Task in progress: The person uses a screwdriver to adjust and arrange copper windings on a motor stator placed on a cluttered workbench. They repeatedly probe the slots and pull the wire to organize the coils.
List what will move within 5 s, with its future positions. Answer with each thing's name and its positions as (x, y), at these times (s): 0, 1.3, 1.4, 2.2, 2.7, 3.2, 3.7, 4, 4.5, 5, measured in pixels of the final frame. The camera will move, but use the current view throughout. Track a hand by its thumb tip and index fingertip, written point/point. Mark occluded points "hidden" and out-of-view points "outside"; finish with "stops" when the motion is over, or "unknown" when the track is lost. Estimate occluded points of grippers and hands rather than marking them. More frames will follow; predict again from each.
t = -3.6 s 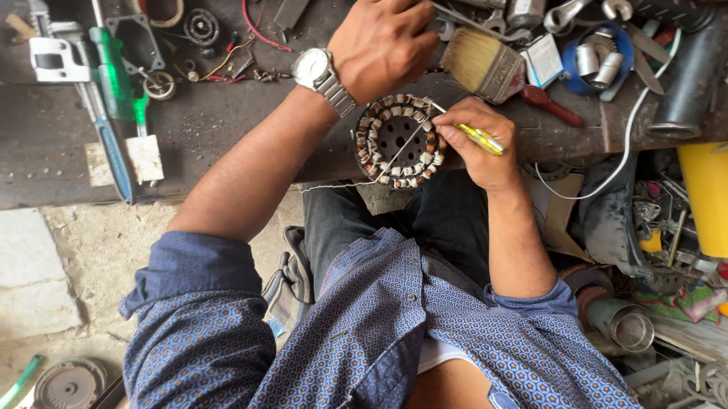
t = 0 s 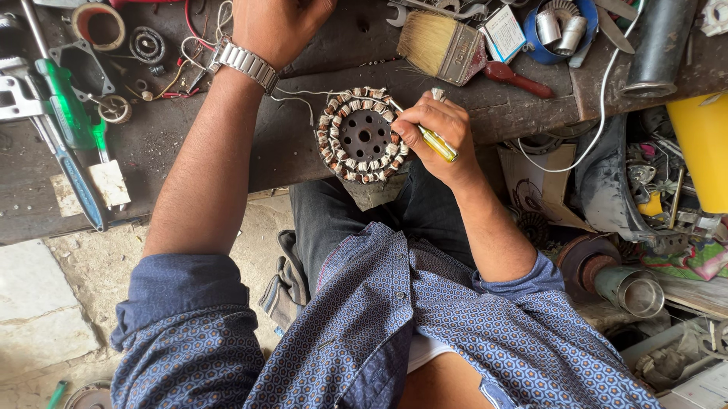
yellow-handled screwdriver: (425, 134) (441, 120) (438, 122) (435, 131) (444, 124) (440, 118) (449, 112) (442, 116) stops
white binding string: hidden (286, 94) (291, 95) (212, 69) (210, 66) (211, 69) stops
right hand: (393, 127)/(402, 125) (412, 110)/(408, 101) (408, 110)/(407, 103) (410, 120)/(410, 117) (420, 115)/(414, 111) (416, 112)/(410, 108) (431, 107)/(421, 106) (421, 109)/(414, 106) stops

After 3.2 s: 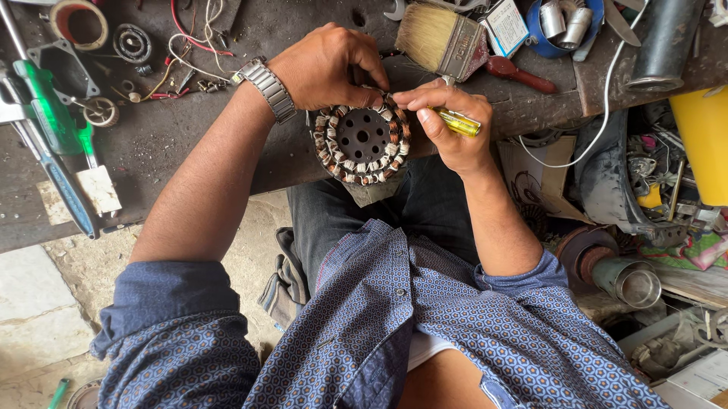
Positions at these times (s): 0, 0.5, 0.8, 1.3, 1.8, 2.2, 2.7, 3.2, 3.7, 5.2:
yellow-handled screwdriver: (444, 116) (452, 110) (446, 114) (446, 112) (444, 111) (439, 112) (453, 102) (458, 106) (469, 108) (456, 109)
white binding string: (199, 65) (196, 65) (196, 66) (197, 68) (198, 68) (196, 68) (198, 68) (206, 64) (214, 72) (214, 86)
left hand: (376, 100)/(383, 88) (380, 97)/(382, 86) (377, 94)/(382, 85) (378, 93)/(380, 85) (378, 94)/(380, 85) (377, 96)/(384, 83) (391, 100)/(394, 91) (390, 91)/(393, 83) (382, 86)/(378, 78) (298, 144)/(226, 87)
right hand: (418, 110)/(412, 105) (434, 104)/(423, 102) (424, 106)/(415, 103) (423, 104)/(414, 101) (422, 102)/(414, 101) (414, 105)/(410, 101) (438, 99)/(429, 92) (460, 88)/(443, 88) (457, 90)/(447, 87) (451, 110)/(448, 97)

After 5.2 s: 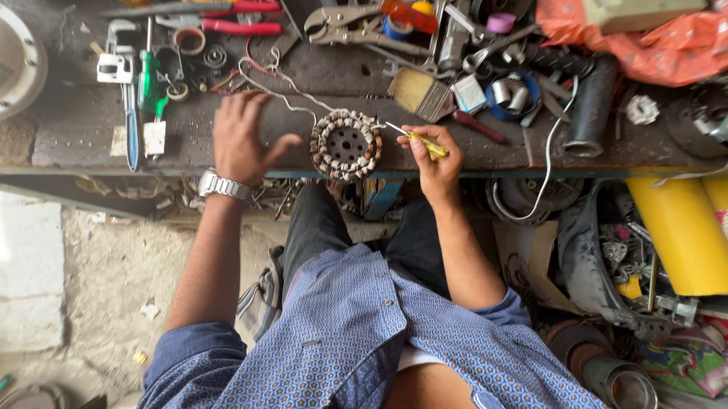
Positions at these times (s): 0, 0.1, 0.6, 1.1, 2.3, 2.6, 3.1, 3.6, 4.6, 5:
yellow-handled screwdriver: (419, 140) (414, 143) (404, 142) (428, 128) (457, 104) (458, 110) (456, 108) (450, 113) (402, 139) (404, 142)
white binding string: (267, 86) (267, 86) (267, 86) (274, 95) (311, 110) (316, 112) (342, 134) (217, 179) (312, 161) (312, 161)
left hand: (306, 142)/(271, 97) (291, 137)/(257, 104) (275, 125)/(258, 125) (270, 121)/(257, 128) (392, 142)/(381, 115) (402, 121)/(397, 120) (231, 141)/(215, 84) (98, 213)/(83, 198) (242, 113)/(236, 129) (238, 116)/(233, 136)
right hand: (414, 139)/(414, 132) (412, 141)/(411, 135) (394, 148)/(393, 137) (416, 127)/(414, 119) (461, 99)/(456, 96) (459, 103)/(452, 102) (460, 103)/(456, 100) (452, 107)/(448, 104) (402, 138)/(404, 134) (399, 144)/(403, 142)

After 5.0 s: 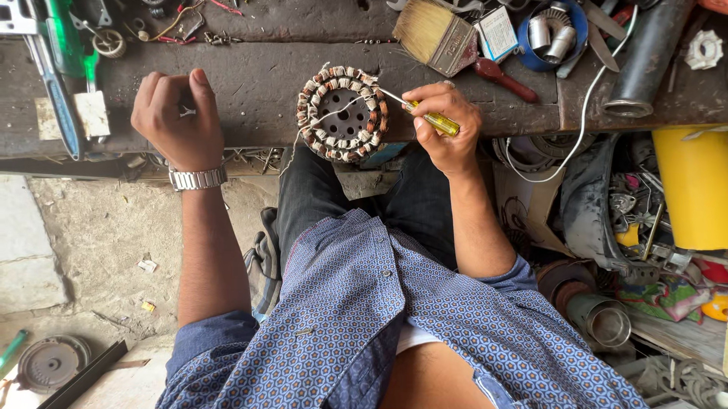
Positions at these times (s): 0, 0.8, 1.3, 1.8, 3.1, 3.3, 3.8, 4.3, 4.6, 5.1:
yellow-handled screwdriver: (420, 112) (414, 115) (422, 114) (420, 115) (416, 115) (414, 113) (442, 91) (651, 58) (455, 107) (455, 98)
white binding string: (299, 132) (299, 132) (299, 132) (299, 132) (299, 132) (299, 132) (316, 125) (342, 110) (342, 110) (360, 104)
right hand: (414, 117)/(417, 111) (407, 120)/(408, 115) (419, 119)/(416, 115) (412, 120)/(412, 115) (406, 118)/(407, 115) (406, 115)/(405, 114) (436, 94)/(431, 91) (642, 63)/(654, 53) (437, 104)/(434, 91) (439, 91)/(444, 96)

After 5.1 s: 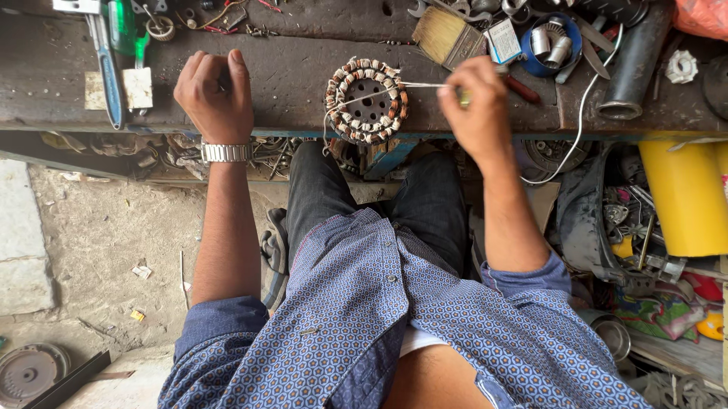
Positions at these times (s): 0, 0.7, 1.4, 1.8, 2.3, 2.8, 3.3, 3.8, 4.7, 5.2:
yellow-handled screwdriver: (462, 94) (517, 127) (512, 123) (508, 136) (503, 154) (443, 71) (437, 90) stops
white binding string: (378, 93) (402, 87) (458, 112) (539, 160) (417, 155) stops
right hand: (447, 88)/(452, 92) (494, 121)/(495, 126) (511, 143)/(515, 144) (718, 215)/(702, 213) (525, 153)/(495, 142) (436, 74)/(437, 72) (432, 81)/(427, 82) (432, 81)/(427, 83) (429, 78)/(423, 81) (423, 82)/(421, 83)

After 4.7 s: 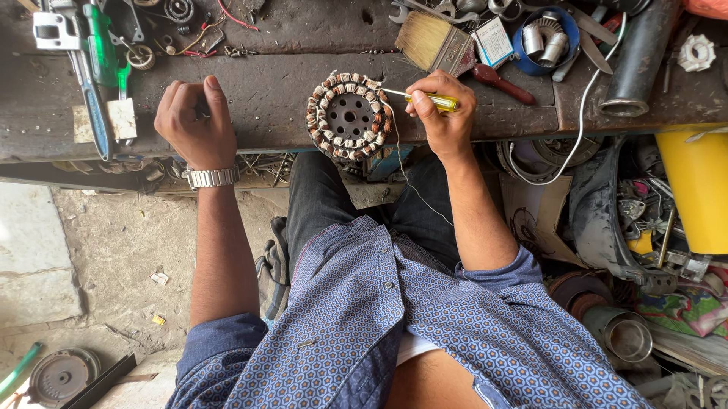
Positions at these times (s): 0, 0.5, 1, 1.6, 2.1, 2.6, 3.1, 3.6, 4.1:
yellow-handled screwdriver: (421, 99) (420, 102) (421, 103) (427, 92) (426, 94) (422, 95) (414, 109) (448, 91) hidden
white binding string: (403, 173) (403, 173) (403, 173) (403, 173) (403, 173) (403, 173) (403, 173) (415, 154) (358, 108)
right hand: (415, 90)/(411, 92) (410, 94)/(408, 94) (415, 95)/(410, 97) (422, 94)/(426, 81) (421, 95)/(413, 87) (413, 92)/(409, 87) (400, 103)/(402, 94) (431, 78)/(426, 68) unknown

